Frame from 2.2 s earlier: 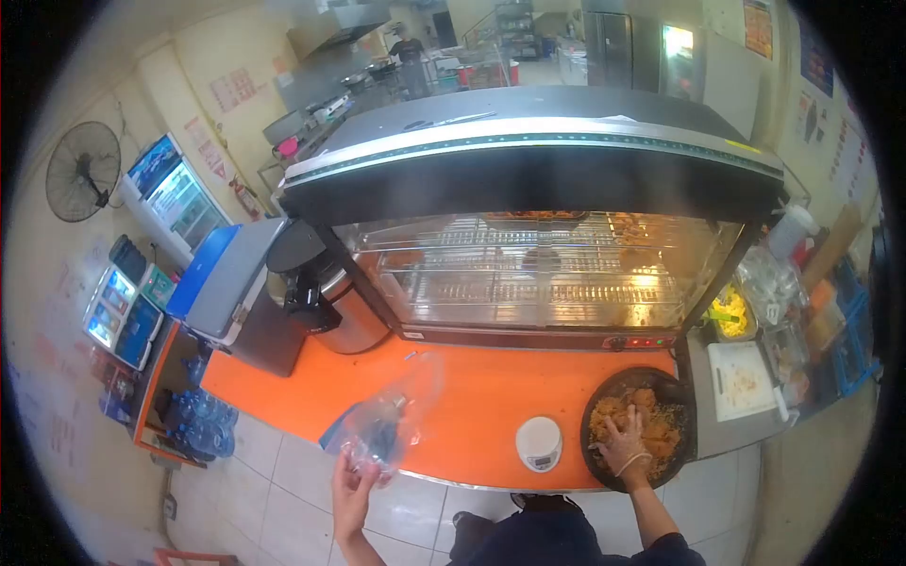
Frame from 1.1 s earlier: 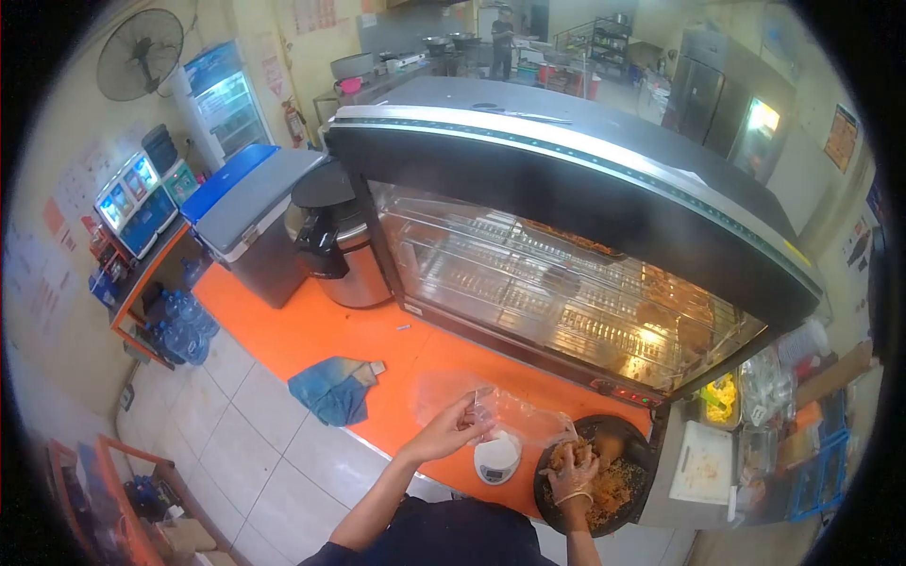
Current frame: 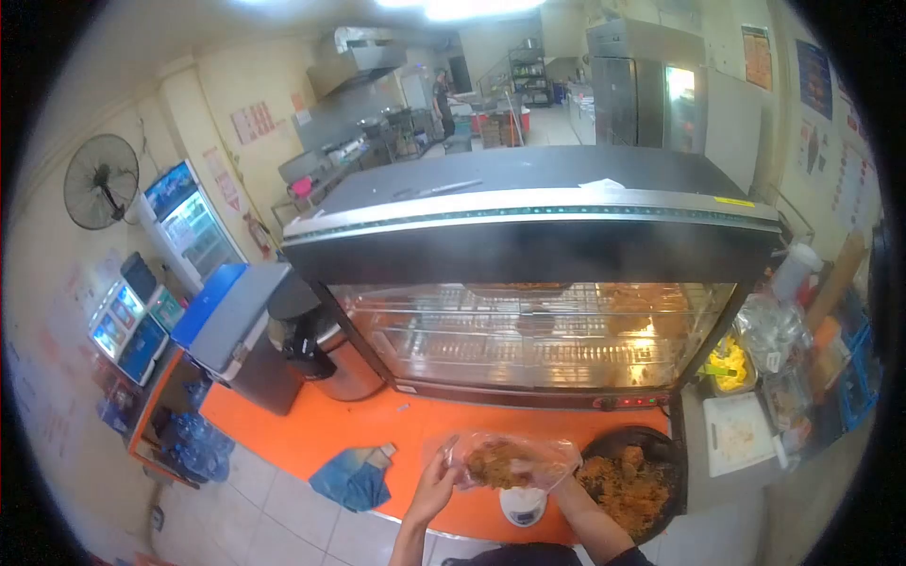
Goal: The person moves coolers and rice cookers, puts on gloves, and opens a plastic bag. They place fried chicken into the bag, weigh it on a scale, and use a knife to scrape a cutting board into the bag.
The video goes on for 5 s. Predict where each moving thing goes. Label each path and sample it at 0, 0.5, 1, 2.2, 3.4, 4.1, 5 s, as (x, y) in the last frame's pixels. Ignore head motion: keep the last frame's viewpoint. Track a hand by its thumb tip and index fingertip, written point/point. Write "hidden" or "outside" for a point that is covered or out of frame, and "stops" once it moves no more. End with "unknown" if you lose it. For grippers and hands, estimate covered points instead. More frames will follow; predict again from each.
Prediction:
clear plastic bag: (504, 461) (459, 473) (490, 471) (455, 479) (458, 483) (456, 483) (431, 480)
fried chicken piece: (495, 464) (502, 466) (508, 468) (455, 477) (461, 479) (458, 481) (440, 487)
fried chicken piece: (644, 498) (644, 498) (644, 498) (644, 498) (632, 504) (580, 461) hidden
left hand: (458, 467)/(456, 441) (434, 482)/(434, 467) (449, 475)/(447, 445) (413, 486)/(403, 457) (422, 493)/(411, 464) (421, 488)/(418, 467) (371, 463)/(365, 444)
right hand: (509, 470)/(492, 444) (426, 491)/(416, 482) (623, 468)/(635, 448) (590, 496)/(597, 479) (629, 511)/(626, 502) (567, 478)/(568, 462) (456, 501)/(452, 481)

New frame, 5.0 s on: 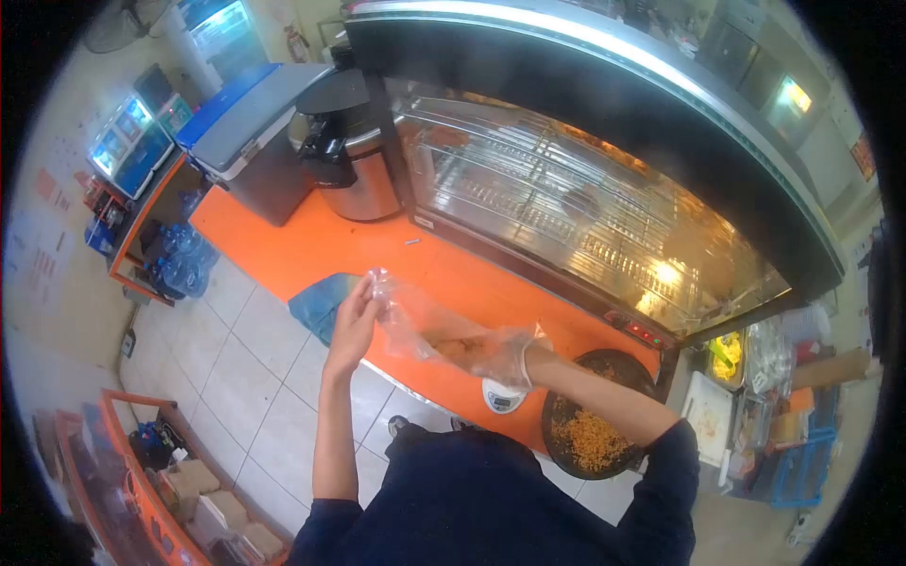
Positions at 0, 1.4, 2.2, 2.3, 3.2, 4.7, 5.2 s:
clear plastic bag: (442, 335) (445, 342) (451, 352) (450, 350) (444, 354) (445, 309) (493, 345)
fried chicken piece: (450, 347) (467, 369) (472, 371) (473, 370) (467, 371) (466, 335) (378, 373)
left hand: (379, 297)/(376, 272) (412, 358)/(406, 347) (414, 361)/(407, 350) (414, 360)/(407, 351) (388, 374)/(376, 354) (417, 281)/(416, 268) (519, 416)/(531, 385)
right hand: (465, 370)/(463, 343) (631, 447)/(634, 442) (585, 425)/(585, 422) (589, 424)/(590, 421) outside (605, 434)/(628, 422) (469, 390)/(480, 360)

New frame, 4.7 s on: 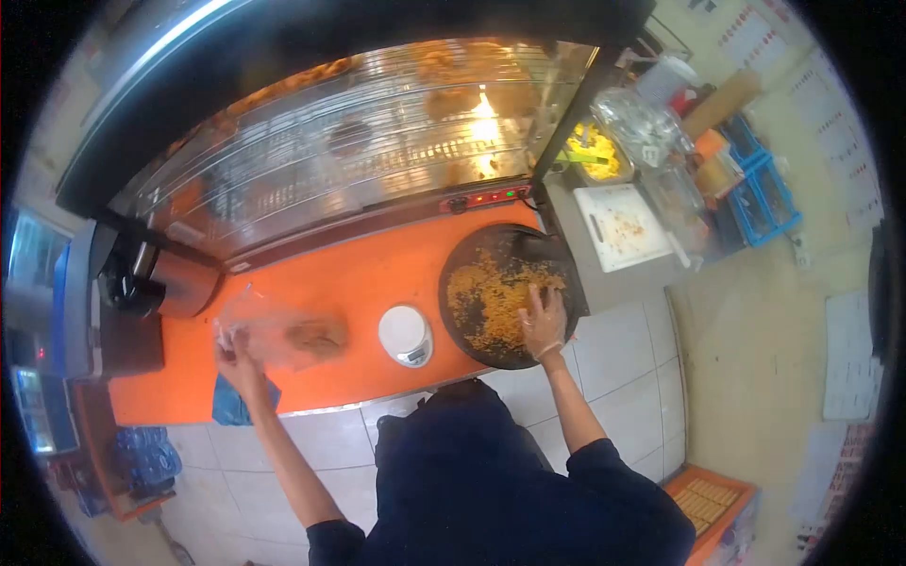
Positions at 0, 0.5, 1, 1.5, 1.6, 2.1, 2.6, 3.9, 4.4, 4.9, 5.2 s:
clear plastic bag: (280, 334) (302, 347) (241, 457) (161, 464) (140, 454) (105, 436) (74, 426) (80, 264) hidden hidden hidden
fried chicken piece: (314, 338) (282, 427) (262, 500) (173, 498) (152, 479) (102, 454) (76, 437) (81, 254) hidden hidden hidden
left hand: (241, 334)/(232, 324) (328, 412)/(310, 378) (239, 530)/(241, 512) (190, 500)/(185, 493) (174, 489)/(162, 493) (120, 459)/(125, 440) (84, 453)/(78, 446) (81, 266)/(81, 252) (108, 247)/(109, 239) (86, 321)/(87, 315) (92, 383)/(99, 383)
right hand: (523, 313)/(535, 286) (345, 386)/(331, 354) (235, 472)/(222, 455) (152, 474)/(149, 464) (138, 465)/(136, 456) (91, 447)/(91, 444) (72, 428)/(73, 425) (82, 336)/(83, 333) (82, 364)/(86, 367) (95, 384)/(99, 387) (102, 439)/(109, 443)

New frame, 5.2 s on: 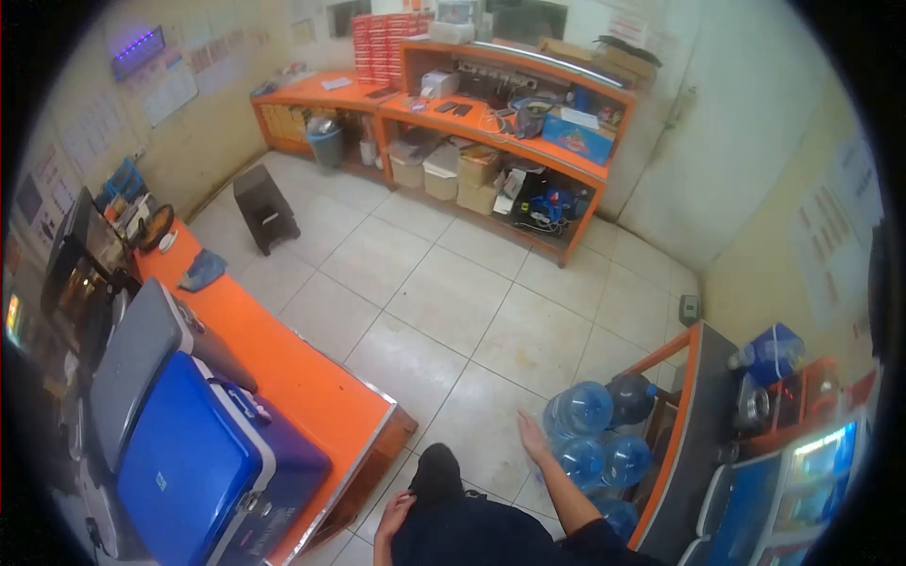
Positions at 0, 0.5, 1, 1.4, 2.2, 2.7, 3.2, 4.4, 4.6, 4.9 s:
clear plastic bag: hidden hidden hidden hidden hidden hidden (286, 78) (287, 88) (271, 88) (242, 86)
left hand: (411, 497)/(412, 493) (427, 297)/(424, 307) (372, 253)/(374, 261) (350, 223)/(353, 231) (299, 134)/(301, 142) (269, 117)/(268, 120) (282, 80)/(283, 82) (290, 83)/(292, 85) (267, 90)/(270, 92) (239, 87)/(238, 88)
right hand: (519, 418)/(518, 410) (548, 380)/(548, 381) (505, 261)/(505, 268) (399, 136)/(399, 141) (351, 109)/(352, 112) (302, 96)/(302, 99) (298, 91)/(299, 93) (246, 108)/(247, 111) (243, 109)/(244, 112) (241, 90)/(243, 90)

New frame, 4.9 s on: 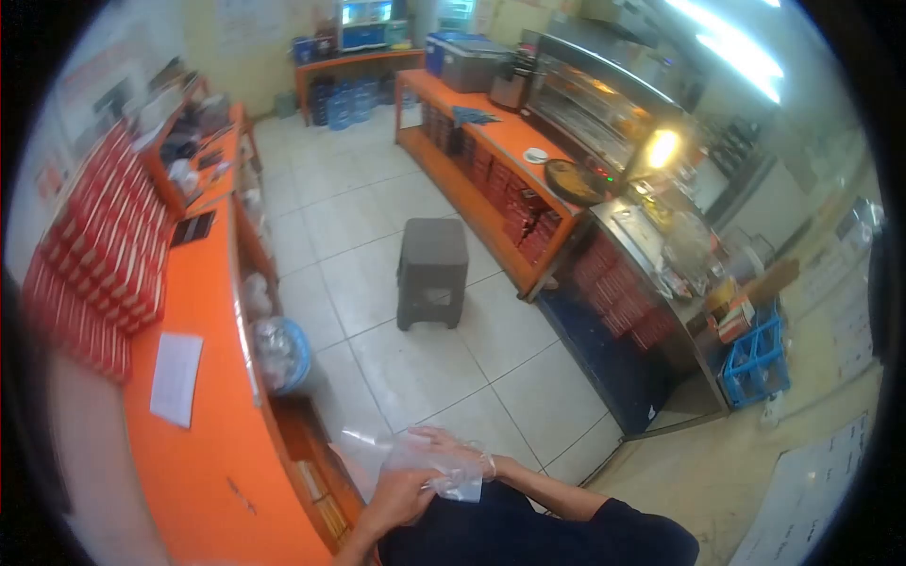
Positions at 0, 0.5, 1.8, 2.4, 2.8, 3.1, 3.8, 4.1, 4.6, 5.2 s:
clear plastic bag: (411, 464) (517, 278) (520, 132) (510, 112) (541, 109) (555, 116) (562, 123) (564, 121) (566, 109) (578, 125)
left hand: (434, 485)/(438, 473) (479, 239)/(492, 244) (499, 121)/(492, 123) (486, 110)/(483, 103) (535, 111)/(535, 112) (542, 115)/(540, 115) (554, 121)/(554, 118) (547, 110)/(551, 108) (559, 108)/(568, 111) (572, 131)/(580, 127)
right hand: (428, 482)/(408, 447) (544, 295)/(509, 298) (538, 141)/(533, 143) (529, 113)/(526, 114) (534, 110)/(535, 115) (551, 119)/(553, 123) (558, 127)/(561, 130) (580, 142)/(584, 143) (569, 120)/(570, 117) (583, 126)/(585, 128)

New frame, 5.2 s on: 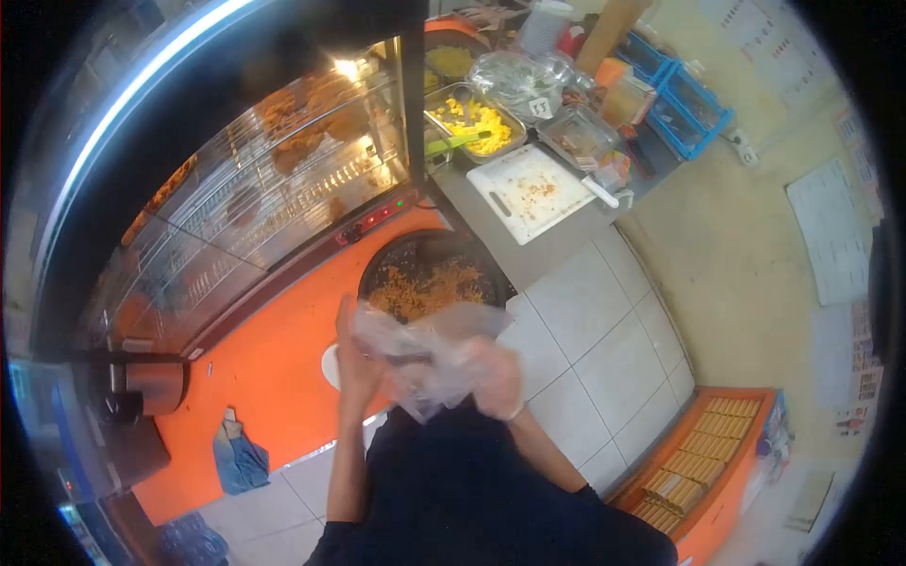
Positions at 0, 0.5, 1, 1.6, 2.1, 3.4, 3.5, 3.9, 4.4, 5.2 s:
clear plastic bag: (429, 354) (390, 347) (303, 397) (295, 398) (286, 403) (261, 391) (260, 388) (248, 391) (245, 407) (261, 394)
fried batter crumbs: (428, 291) (428, 291) (428, 291) (417, 306) (314, 385) hidden hidden (252, 380) stops
left hand: (385, 340)/(354, 306) (290, 364)/(295, 350) (284, 431)/(277, 424) (297, 432)/(265, 405) (286, 438)/(262, 411) (231, 418)/(200, 394) (231, 414)/(199, 390) (239, 416)/(205, 379) (242, 435)/(218, 391) (241, 417)/(210, 385)
right hand: (473, 359)/(469, 345) (462, 326)/(456, 309) (426, 330)/(424, 297) (418, 326)/(408, 319) (302, 389)/(300, 383) (363, 332)/(354, 300) (373, 337)/(362, 314) (407, 320)/(402, 311) (287, 377)/(272, 374) (417, 321)/(413, 313)

